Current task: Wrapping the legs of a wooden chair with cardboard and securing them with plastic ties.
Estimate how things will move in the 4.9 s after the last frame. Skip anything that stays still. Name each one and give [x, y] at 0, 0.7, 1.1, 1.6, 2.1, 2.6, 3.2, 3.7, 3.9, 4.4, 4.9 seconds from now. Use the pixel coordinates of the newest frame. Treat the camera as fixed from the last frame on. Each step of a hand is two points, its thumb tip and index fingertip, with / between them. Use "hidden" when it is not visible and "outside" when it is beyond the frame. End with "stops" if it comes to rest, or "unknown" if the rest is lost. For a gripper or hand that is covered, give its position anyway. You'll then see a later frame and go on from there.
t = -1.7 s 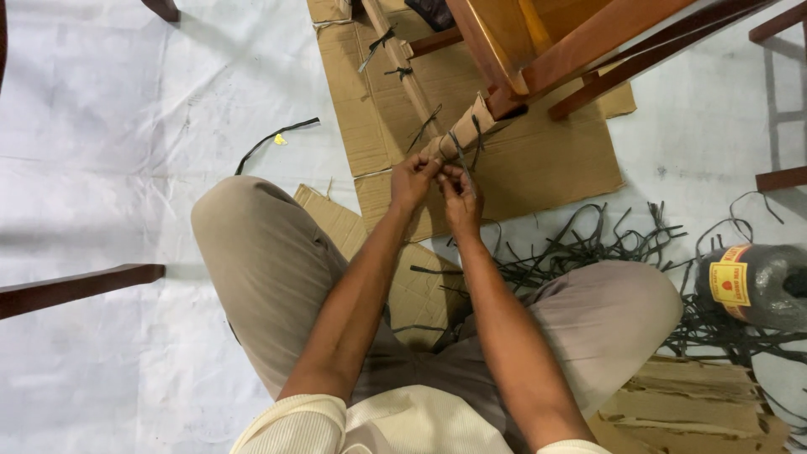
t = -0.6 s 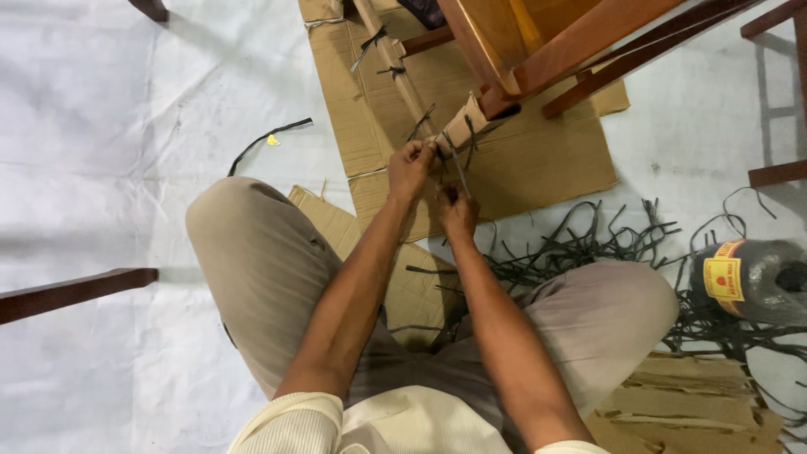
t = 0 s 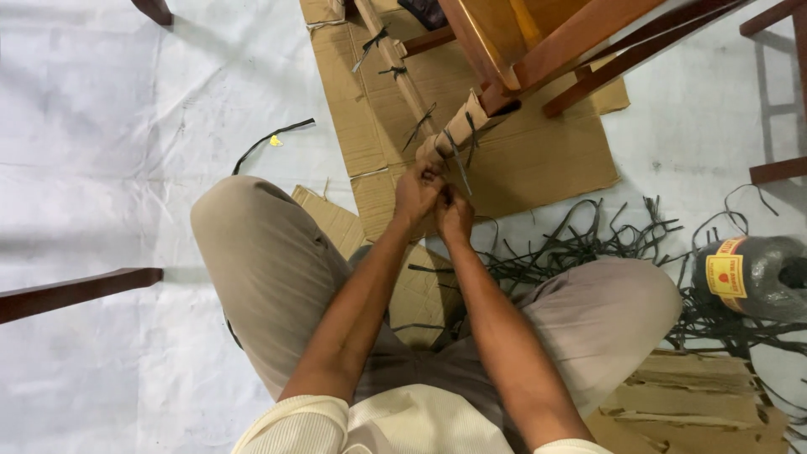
black plastic tie: [438, 161] [423, 141] stops
black plastic tie: hidden hidden hidden [485, 213] [492, 209] [502, 194] [486, 222] [459, 200] [449, 200] [442, 182] [434, 178]
left hand: [439, 178]/[437, 170] [434, 178]/[429, 173] [442, 196]/[445, 193] [450, 212]/[451, 204] [461, 214]/[457, 202] [494, 185]/[498, 182] [482, 223]/[486, 225] [465, 195]/[468, 197] [445, 190]/[444, 191] [396, 167]/[398, 168] [398, 160]/[397, 140]
right hand: [440, 191]/[442, 190] [443, 200]/[443, 195] [451, 207]/[454, 207] [506, 239]/[507, 236] [510, 246]/[509, 244] [512, 236]/[504, 233] [549, 216]/[539, 207] [463, 210]/[457, 216] [457, 212]/[453, 216] [467, 216]/[465, 218] [470, 200]/[465, 200]

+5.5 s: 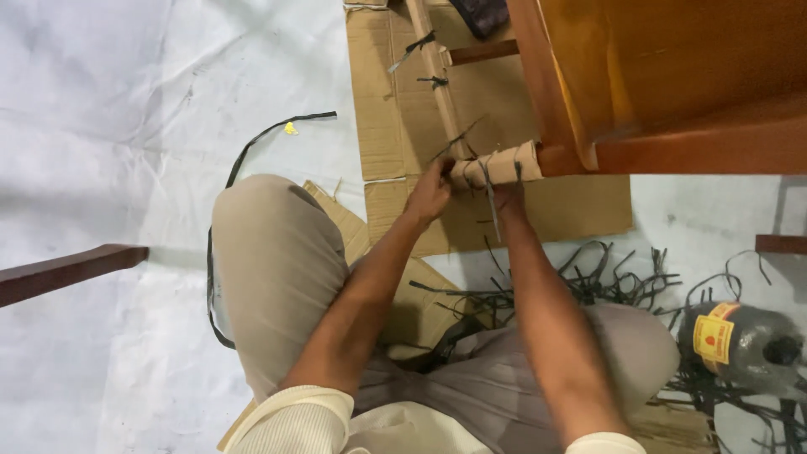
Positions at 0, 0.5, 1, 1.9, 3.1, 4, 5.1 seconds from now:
left hand: [445, 182]/[453, 160] [444, 177]/[455, 156] [446, 182]/[443, 179] [452, 182]/[447, 181] [465, 190]/[463, 190] [461, 187]/[457, 183] [459, 172]/[460, 177]
right hand: [490, 164]/[484, 166] [487, 167]/[483, 168] [483, 181]/[481, 180] [477, 198]/[478, 190] [479, 183]/[480, 180] [477, 184]/[476, 175] [468, 179]/[473, 178]

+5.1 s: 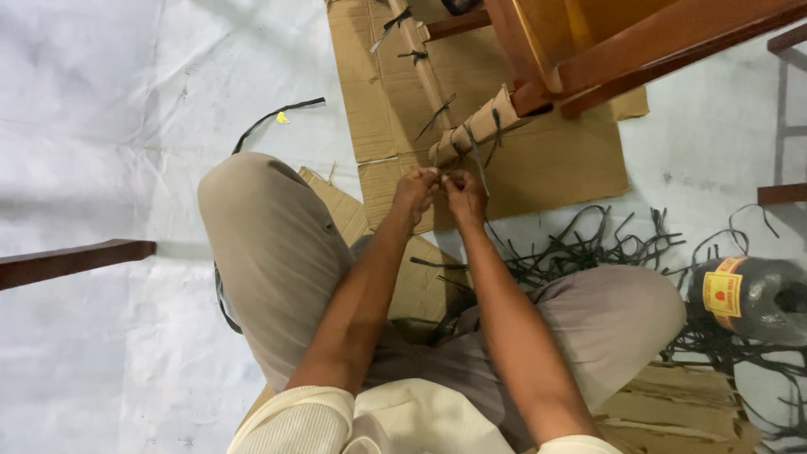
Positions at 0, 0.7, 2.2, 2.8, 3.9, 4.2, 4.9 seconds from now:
left hand: [434, 169]/[436, 175] [436, 172]/[439, 174] [424, 175]/[418, 174] [414, 159]/[408, 156] [421, 181]/[432, 181] [432, 188]/[438, 186] [434, 175]/[431, 178]
right hand: [444, 176]/[449, 175] [444, 173]/[448, 171] [449, 181]/[453, 175] [473, 176]/[476, 175] [454, 186]/[450, 176] [446, 183]/[444, 172] [442, 183]/[442, 180]

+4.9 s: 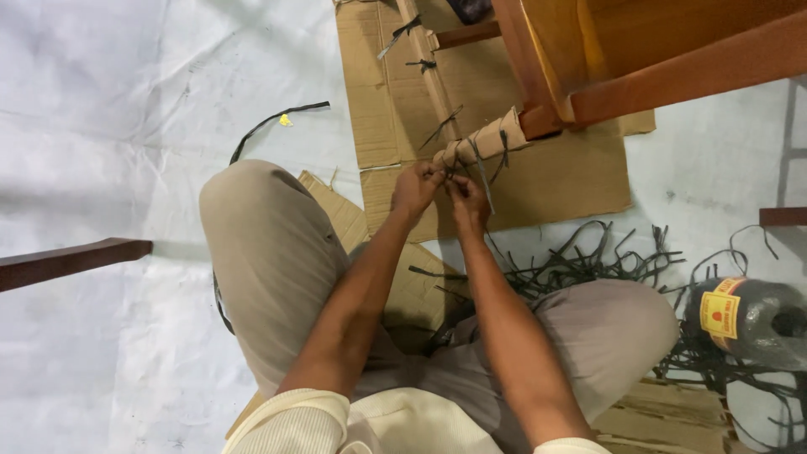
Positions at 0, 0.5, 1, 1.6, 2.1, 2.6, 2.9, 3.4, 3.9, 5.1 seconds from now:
left hand: [442, 172]/[438, 175] [443, 171]/[440, 172] [443, 171]/[441, 173] [441, 177]/[435, 175] [442, 184]/[441, 175] [438, 171]/[435, 166] [435, 164]/[434, 161] [433, 164]/[430, 162] [435, 174]/[431, 168] [444, 194]/[443, 176]
right hand: [449, 181]/[449, 178] [454, 176]/[455, 173] [453, 178]/[454, 174] [451, 184]/[449, 177] [450, 184]/[448, 178] [453, 186]/[456, 183] [458, 191]/[458, 188] [456, 202]/[455, 198] [450, 201]/[455, 198] [444, 208]/[443, 204]

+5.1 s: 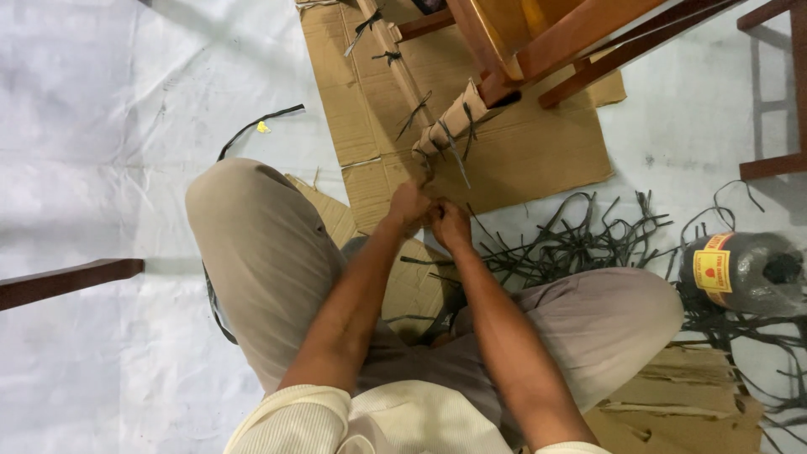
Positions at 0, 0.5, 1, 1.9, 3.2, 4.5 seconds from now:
black plastic tie: [426, 165] [427, 156] [428, 146] stops
black plastic tie: hidden hidden hidden hidden [452, 245] [442, 225]
left hand: [432, 194]/[429, 176] [438, 179]/[440, 167] [437, 190]/[443, 176] [430, 211]/[432, 202] [429, 261]/[429, 255] [408, 166]/[411, 175]
right hand: [432, 208]/[432, 204] [432, 209]/[432, 203] [434, 211]/[434, 203] [454, 222]/[453, 213] [473, 228]/[474, 226] [478, 247]/[495, 255]

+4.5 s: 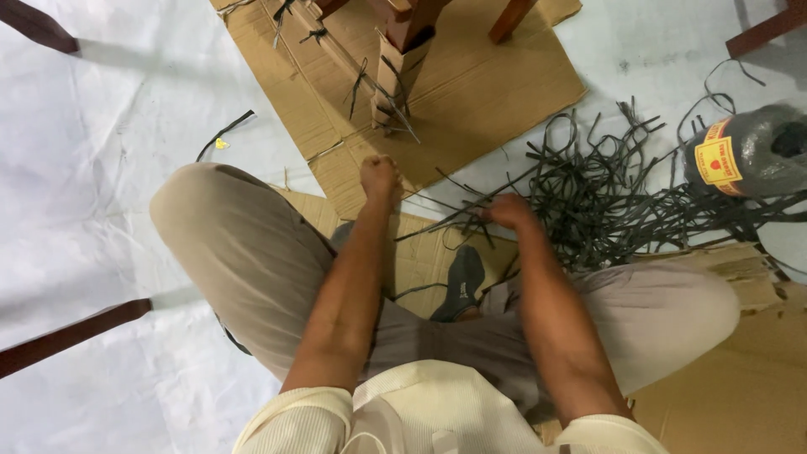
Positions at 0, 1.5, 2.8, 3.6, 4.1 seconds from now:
black plastic tie: [435, 202] [457, 170] [427, 176] [441, 137] [406, 118]
left hand: [384, 154]/[389, 161] [435, 174]/[433, 169] [425, 169]/[426, 170] [381, 146]/[378, 143] [396, 136]/[396, 110]
right hand: [477, 214]/[499, 217] [517, 168]/[518, 166] [432, 177]/[429, 178] [499, 123]/[494, 124] [424, 94]/[411, 104]

